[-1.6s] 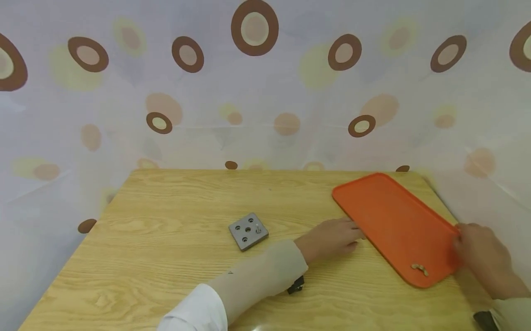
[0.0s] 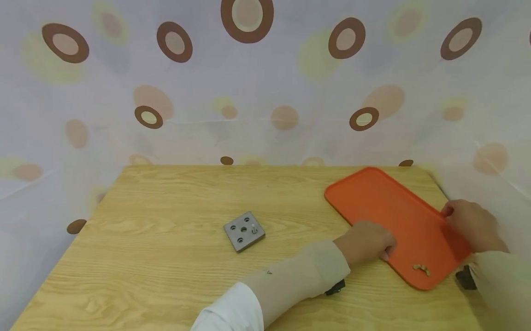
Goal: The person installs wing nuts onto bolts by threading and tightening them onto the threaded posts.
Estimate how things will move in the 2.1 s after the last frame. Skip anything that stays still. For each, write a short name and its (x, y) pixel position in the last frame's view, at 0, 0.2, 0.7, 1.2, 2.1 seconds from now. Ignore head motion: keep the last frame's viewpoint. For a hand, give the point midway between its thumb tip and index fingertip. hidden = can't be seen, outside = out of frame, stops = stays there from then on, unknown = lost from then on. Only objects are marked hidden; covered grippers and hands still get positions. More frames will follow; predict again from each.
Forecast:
orange plastic tray: (397, 226) (392, 225) (380, 223) (358, 215) (323, 205)
left hand: (387, 254) (387, 256) (385, 260) (372, 255) (343, 242)
right hand: (444, 215) (437, 211) (427, 204) (396, 192) (359, 178)

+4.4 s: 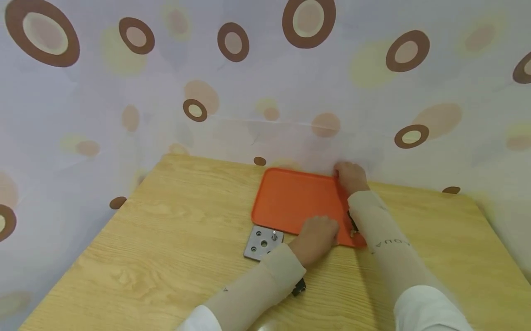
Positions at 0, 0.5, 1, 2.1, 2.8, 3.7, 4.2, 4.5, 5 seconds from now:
square metal plate with bolt: (264, 244) (264, 244) (264, 244) (267, 247) (271, 249) stops
left hand: (337, 239) (341, 240) (315, 239) (269, 240) (273, 241) stops
right hand: (342, 178) (343, 183) (353, 214) (358, 234) (357, 233) (358, 230) (359, 229) (358, 229) (352, 230)

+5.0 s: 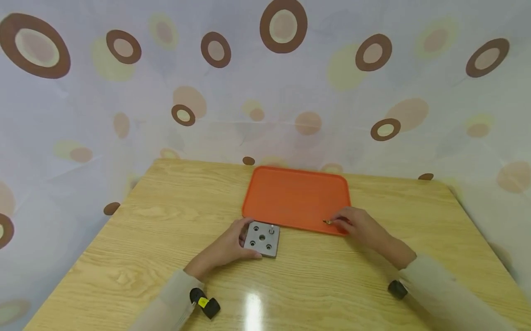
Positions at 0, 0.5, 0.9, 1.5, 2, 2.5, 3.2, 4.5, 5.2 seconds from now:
brass wing nut: (328, 222) (321, 227) (303, 225) (281, 223) (272, 223) stops
right hand: (336, 220) (327, 223) (311, 221) (290, 219) (281, 219) (281, 221) stops

